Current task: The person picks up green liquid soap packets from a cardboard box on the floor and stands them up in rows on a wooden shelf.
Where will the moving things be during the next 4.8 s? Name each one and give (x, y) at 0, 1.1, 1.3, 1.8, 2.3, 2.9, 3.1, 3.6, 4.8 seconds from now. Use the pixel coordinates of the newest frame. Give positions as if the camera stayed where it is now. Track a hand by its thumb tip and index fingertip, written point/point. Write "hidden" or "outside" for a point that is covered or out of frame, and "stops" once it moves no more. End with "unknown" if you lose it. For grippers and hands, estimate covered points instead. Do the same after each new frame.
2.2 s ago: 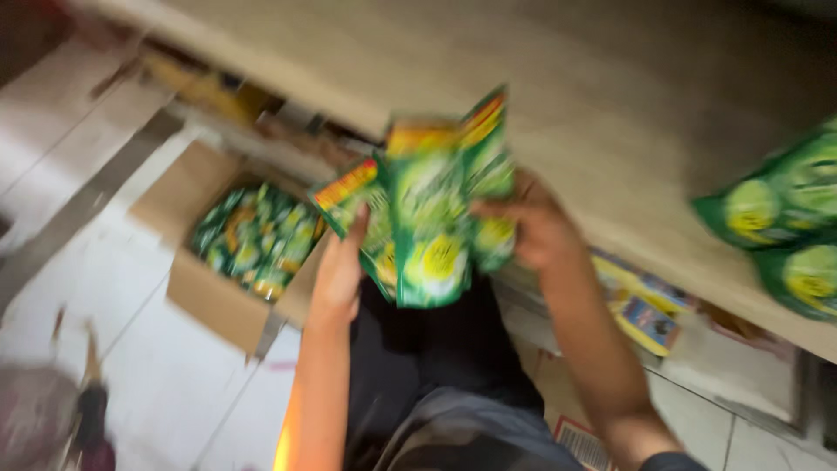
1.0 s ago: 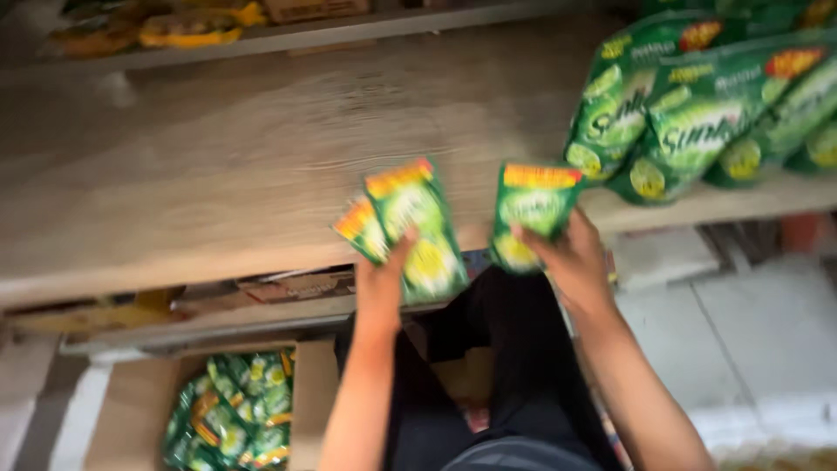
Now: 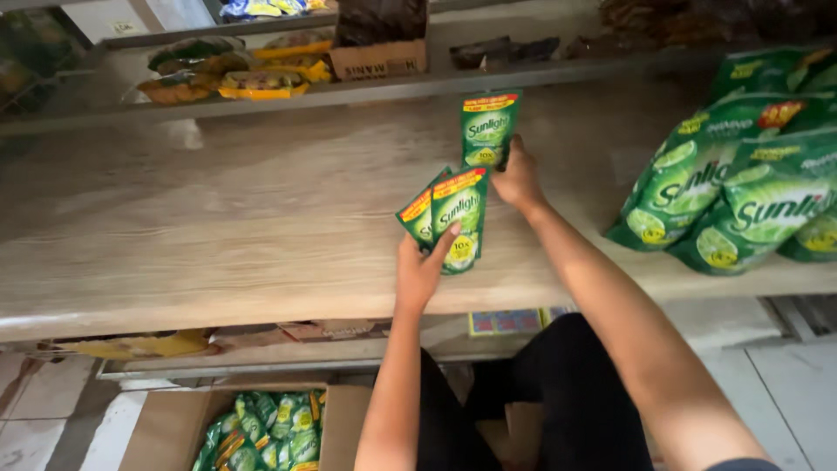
small green Sunlight soap packet: (488, 131) (479, 120) (476, 124) (460, 77) stops
small green Sunlight soap packet: (459, 220) (479, 203) (508, 232) (473, 229) (474, 124) (460, 109) (457, 111) (456, 107) (465, 76)
small green Sunlight soap packet: (421, 217) (413, 212) (416, 216) (406, 211) (431, 212) (429, 208) (428, 209) (429, 206) (453, 198)
left hand: (458, 226)/(452, 216) (450, 228)/(440, 219) (450, 229)/(442, 221) (440, 227)/(437, 220) (441, 225)/(438, 223) (442, 223)/(437, 221) (443, 223)/(438, 222) (443, 222)/(439, 221) (455, 237)/(444, 201)
right hand: (479, 162)/(501, 144) (478, 154)/(490, 140) (479, 156)/(499, 133) (457, 230)/(459, 217) (483, 151)/(488, 146) (472, 161)/(483, 151) (477, 158)/(483, 145) (476, 160)/(481, 148) (503, 145)/(491, 165)

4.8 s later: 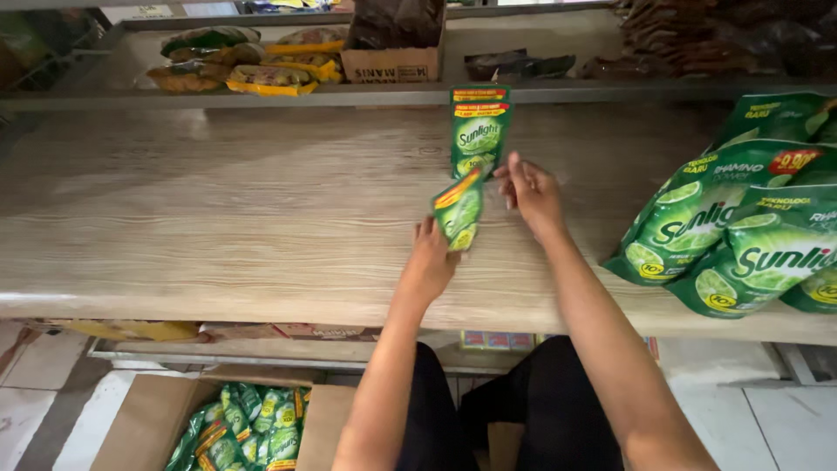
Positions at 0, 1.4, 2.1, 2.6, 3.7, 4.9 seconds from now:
small green Sunlight soap packet: (460, 212) (484, 149) (482, 146) (483, 147) hidden hidden
left hand: (460, 251)/(451, 215) (469, 198)/(451, 155) (470, 202)/(450, 157) (467, 202)/(447, 156) (291, 442)/(279, 428) outside
right hand: (513, 160)/(500, 180) (488, 186)/(506, 149) (486, 183)/(501, 156) (485, 184)/(502, 155) (419, 255)/(428, 245) (314, 469)/(313, 457)

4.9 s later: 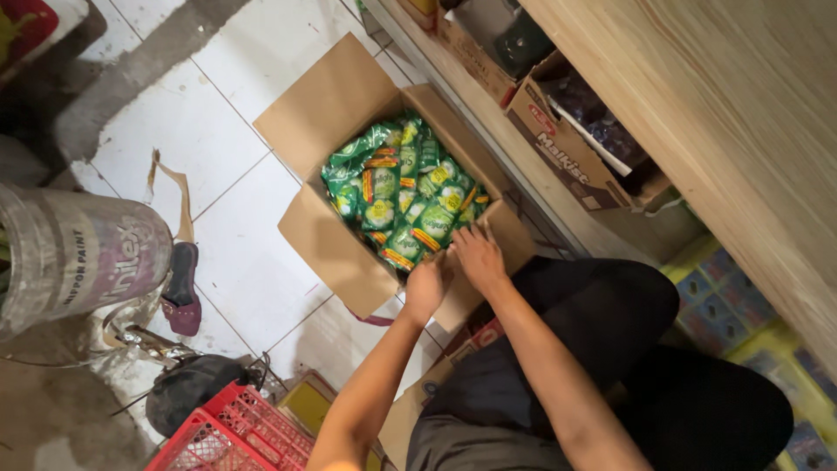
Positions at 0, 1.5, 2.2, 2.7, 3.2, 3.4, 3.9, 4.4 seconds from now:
small green Sunlight soap packet: hidden (463, 237) (497, 238) (670, 330) (776, 409) (792, 422) outside outside
small green Sunlight soap packet: hidden hidden (397, 214) (586, 245) (699, 319) (733, 339) outside outside
small green Sunlight soap packet: hidden hidden hidden (672, 252) outside outside outside outside
left hand: (450, 270)/(446, 251) (380, 190)/(361, 180) (394, 223)/(394, 216) (592, 273)/(615, 265) (738, 343)/(729, 296) (771, 375)/(776, 316) outside outside
right hand: (452, 246)/(455, 234) (475, 240)/(489, 229) (511, 253)/(513, 234) (709, 337)/(718, 307) (834, 410)/(825, 385) outside outside outside

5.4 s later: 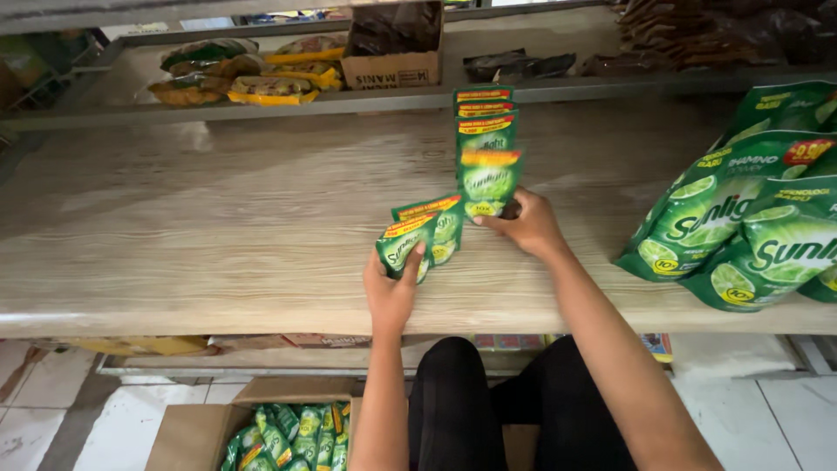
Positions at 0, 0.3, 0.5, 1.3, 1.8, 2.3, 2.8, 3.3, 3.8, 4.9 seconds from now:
small green Sunlight soap packet: (488, 184) (485, 186) (483, 184) (450, 182) (437, 176) (438, 182) (471, 188) (489, 171) (494, 171) (493, 159)
small green Sunlight soap packet: (405, 249) (356, 213) (351, 242) (351, 242) (351, 242) (351, 242) (351, 242) (351, 242) (351, 242) (466, 247)
small green Sunlight soap packet: (441, 228) (396, 233) (382, 233) stops
left hand: (420, 248)/(407, 235) (380, 218)/(326, 208) (422, 219)/(376, 187) (433, 223)/(428, 226) (431, 223)/(423, 220) (462, 239)/(430, 208) (469, 242)/(439, 202) (478, 247)/(459, 197) (425, 237)/(418, 216) (475, 254)/(454, 222)
right hand: (477, 220)/(490, 205) (477, 225)/(487, 217) (473, 228)/(475, 218) (480, 221)/(477, 211) (482, 216)/(478, 206) (486, 224)/(481, 213) (499, 200)/(495, 198) (509, 188)/(505, 189) (511, 198)/(514, 187) (485, 262)/(485, 248)

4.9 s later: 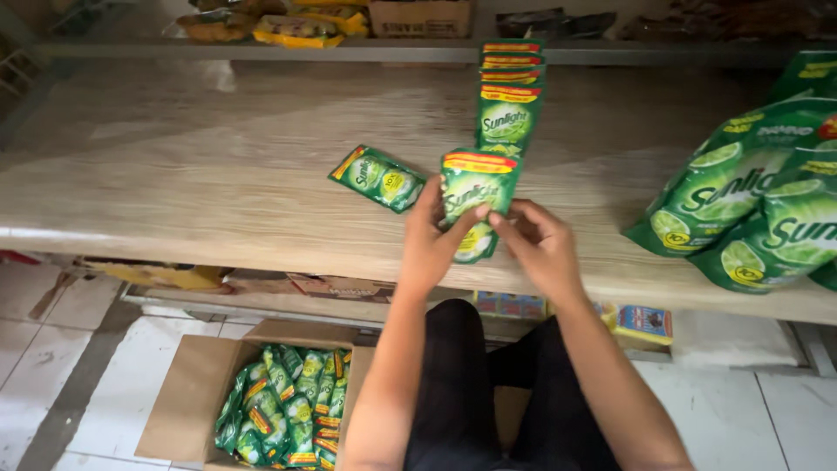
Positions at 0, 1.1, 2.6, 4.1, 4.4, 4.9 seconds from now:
small green Sunlight soap packet: (473, 203) (507, 149) (503, 155) (534, 119) hidden hidden
small green Sunlight soap packet: (379, 179) (379, 179) (443, 177) (530, 163) hidden hidden
left hand: (482, 209)/(464, 176) (474, 175)/(473, 157) (435, 205)/(428, 195) (468, 187)/(469, 176) (369, 341)/(373, 332) (319, 461)/(299, 452)
right hand: (492, 220)/(493, 206) (522, 183)/(527, 169) (524, 188)/(519, 194) (554, 187)/(574, 173) (470, 265)/(473, 267) (362, 421)/(341, 396)

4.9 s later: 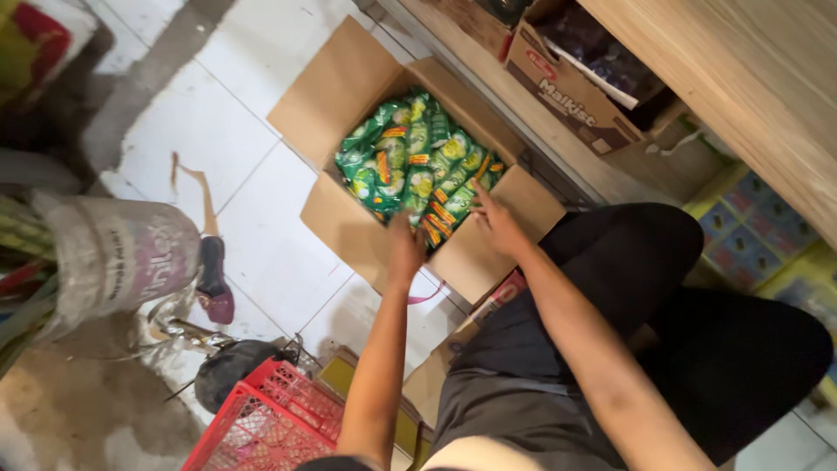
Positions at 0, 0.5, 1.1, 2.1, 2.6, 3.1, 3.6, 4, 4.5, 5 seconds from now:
small green Sunlight soap packet: hidden (432, 201) (452, 197) (465, 196) (461, 196) (517, 182) (522, 179) (509, 178) outside outside
small green Sunlight soap packet: hidden hidden hidden hidden hidden hidden hidden (438, 205) (694, 211) outside
left hand: (423, 223)/(411, 204) (429, 217)/(425, 204) (429, 197)/(423, 177) (462, 221)/(456, 205) (455, 232)/(437, 192) (429, 206)/(420, 192) (468, 203)/(448, 190) (440, 212)/(434, 177) (667, 188)/(691, 133) outside
right hand: (479, 216)/(475, 181) (480, 219)/(485, 179) (491, 213)/(486, 191) (499, 200)/(495, 211) (498, 205)/(491, 210) (533, 189)/(535, 174) (535, 182)/(538, 171) (529, 176)/(529, 158) outside outside

